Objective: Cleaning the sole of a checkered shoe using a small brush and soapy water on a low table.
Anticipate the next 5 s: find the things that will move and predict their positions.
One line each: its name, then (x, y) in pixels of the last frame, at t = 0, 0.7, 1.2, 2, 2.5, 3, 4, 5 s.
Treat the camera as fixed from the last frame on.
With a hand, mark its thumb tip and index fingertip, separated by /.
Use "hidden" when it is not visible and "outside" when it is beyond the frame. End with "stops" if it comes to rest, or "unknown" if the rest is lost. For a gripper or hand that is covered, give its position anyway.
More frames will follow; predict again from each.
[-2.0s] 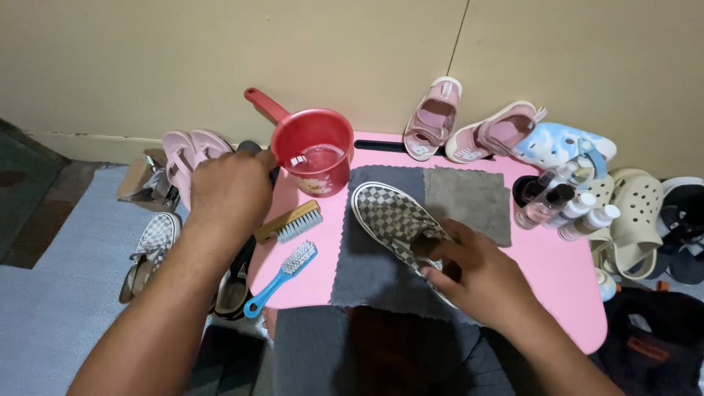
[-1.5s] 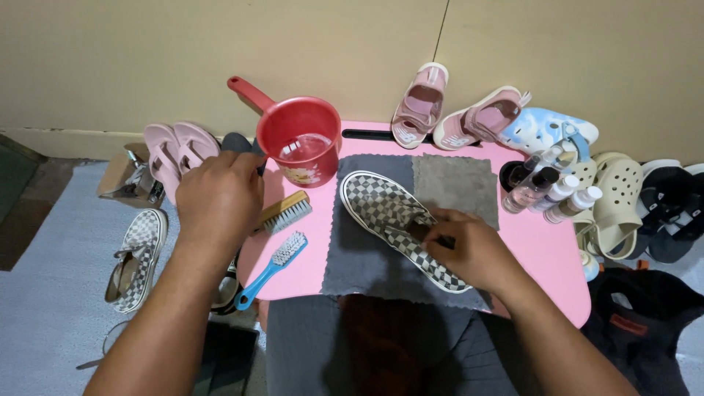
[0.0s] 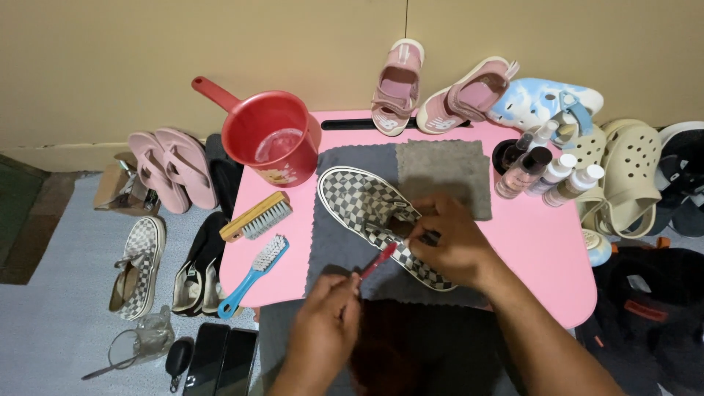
red toothbrush: (364, 274) (346, 255) (364, 264) (359, 263) (347, 252) (375, 270) (362, 266) (196, 165)
left hand: (359, 297)/(361, 275) (338, 277)/(340, 258) (359, 286)/(363, 274) (355, 286)/(358, 268) (341, 273)/(341, 256) (370, 291)/(374, 282) (353, 284)/(350, 308) (189, 171)/(194, 176)
right hand: (409, 242)/(412, 248) (411, 244)/(412, 250) (411, 248)/(413, 224) (410, 248)/(383, 215) stops

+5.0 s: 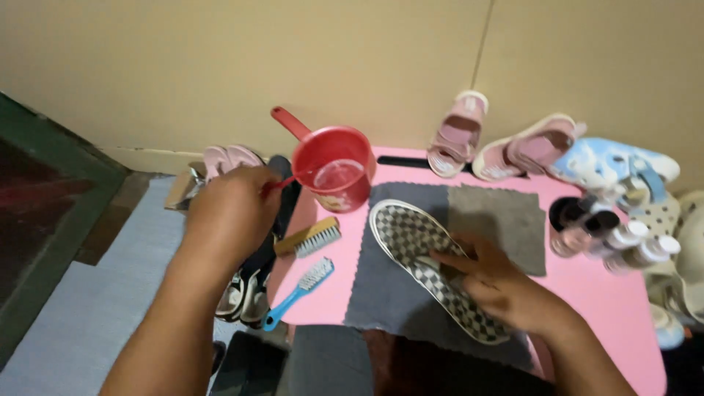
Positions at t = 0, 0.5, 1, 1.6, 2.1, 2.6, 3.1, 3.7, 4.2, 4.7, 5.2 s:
red toothbrush: (275, 187) (291, 180) (304, 174) (317, 256) (430, 326) (430, 314) (416, 296) (408, 290) (422, 310) (401, 285) (427, 318)
left hand: (269, 192)/(271, 196) (318, 162)/(318, 165) (287, 176)/(295, 184) (326, 271)/(332, 255) (415, 349)/(423, 331) (424, 340)/(426, 319) (408, 316)/(407, 302) (398, 312)/(400, 294) (412, 335)/(414, 315) (395, 308)/(394, 292) (416, 344)/(421, 324)
right hand: (463, 290)/(432, 258) (455, 264)/(446, 243) (470, 273)/(435, 261) (472, 272)/(439, 261) (474, 274)/(440, 259) (476, 276)/(443, 258) (477, 275)/(440, 260) (477, 277)/(434, 261) stops

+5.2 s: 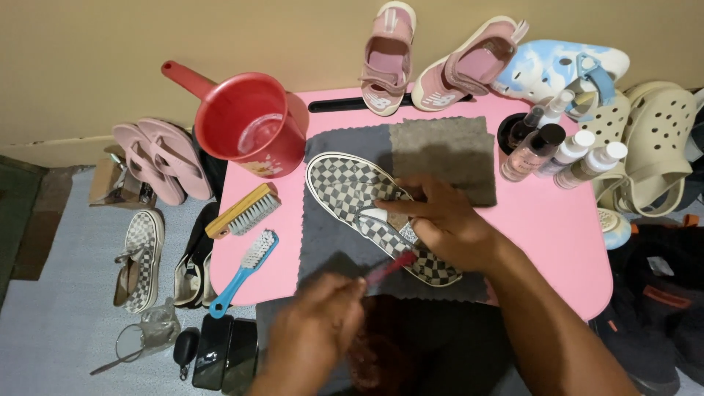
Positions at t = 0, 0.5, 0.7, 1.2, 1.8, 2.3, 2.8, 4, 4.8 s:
red toothbrush: (373, 277) (385, 291) (361, 268) (371, 271) (380, 271) (369, 264) (365, 273) (355, 259) (357, 255)
left hand: (363, 306)/(367, 285) (376, 318)/(379, 296) (353, 294)/(352, 281) (361, 300)/(359, 275) (375, 301)/(372, 276) (362, 293)/(361, 274) (355, 300)/(357, 280) (351, 286)/(348, 269) (354, 281)/(351, 264)

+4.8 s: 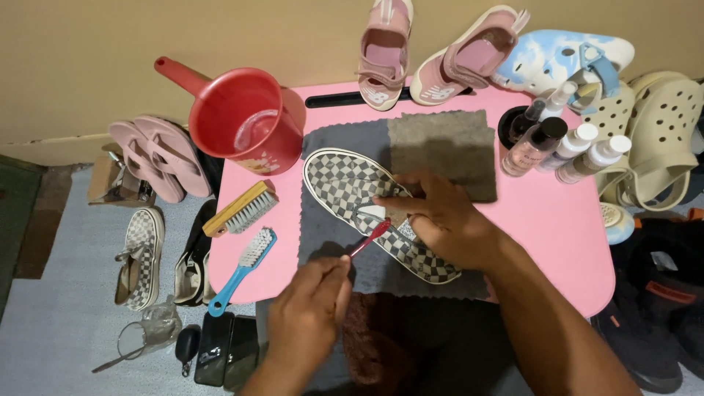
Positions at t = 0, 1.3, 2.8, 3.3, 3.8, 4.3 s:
red toothbrush: (353, 253) (375, 283) (361, 266) (338, 266) (252, 272) (259, 268)
left hand: (351, 279)/(347, 263) (365, 316)/(368, 290) (350, 291)/(354, 277) (318, 290)/(325, 276) (245, 297)/(243, 286) (253, 295)/(247, 280)

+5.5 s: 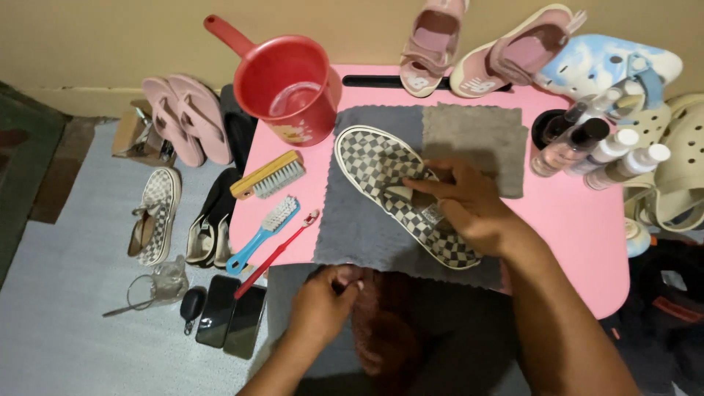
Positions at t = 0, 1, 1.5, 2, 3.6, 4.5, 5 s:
reddish-brown cloth: (380, 321) (407, 261) (413, 259) (446, 279) (393, 254) (353, 335) (353, 335)
left hand: (358, 285)/(352, 278) (393, 233)/(400, 197) (414, 232)/(414, 207) (427, 280)/(451, 269) (419, 281)/(414, 284) (373, 215)/(366, 189) (406, 181)/(409, 171)
right hand: (442, 200)/(407, 184) (444, 205)/(410, 182) (448, 201)/(411, 188) (443, 194)/(408, 185) (439, 192)/(407, 185) (439, 273)/(442, 230) (449, 268)/(444, 249)

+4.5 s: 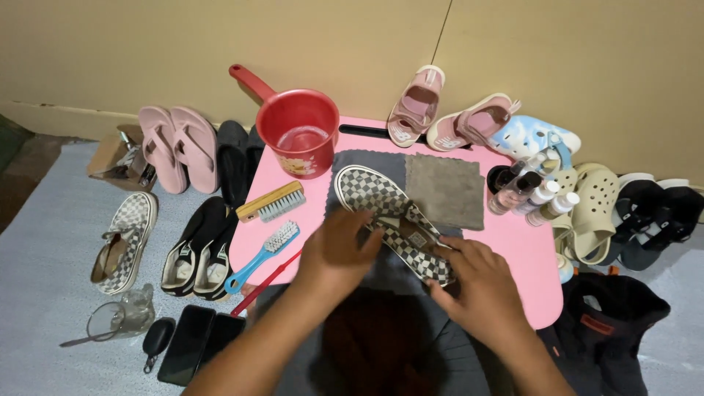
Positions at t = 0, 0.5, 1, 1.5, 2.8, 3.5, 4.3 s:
checkered slip-on shoe: (396, 223) (406, 227) (412, 225) (404, 206) (390, 222) (379, 217) (477, 237)
left hand: (381, 233)/(372, 214) (400, 210)/(402, 203) (396, 213)/(401, 202) (392, 202)/(401, 201) (365, 224)/(363, 230) (358, 226)/(355, 230) (466, 276)/(454, 254)
right hand: (431, 284)/(432, 249) (436, 282)/(433, 265) (428, 289)/(417, 279) (376, 285)/(371, 274) (409, 233)/(420, 217) (396, 230)/(412, 211) (515, 252)/(508, 226)

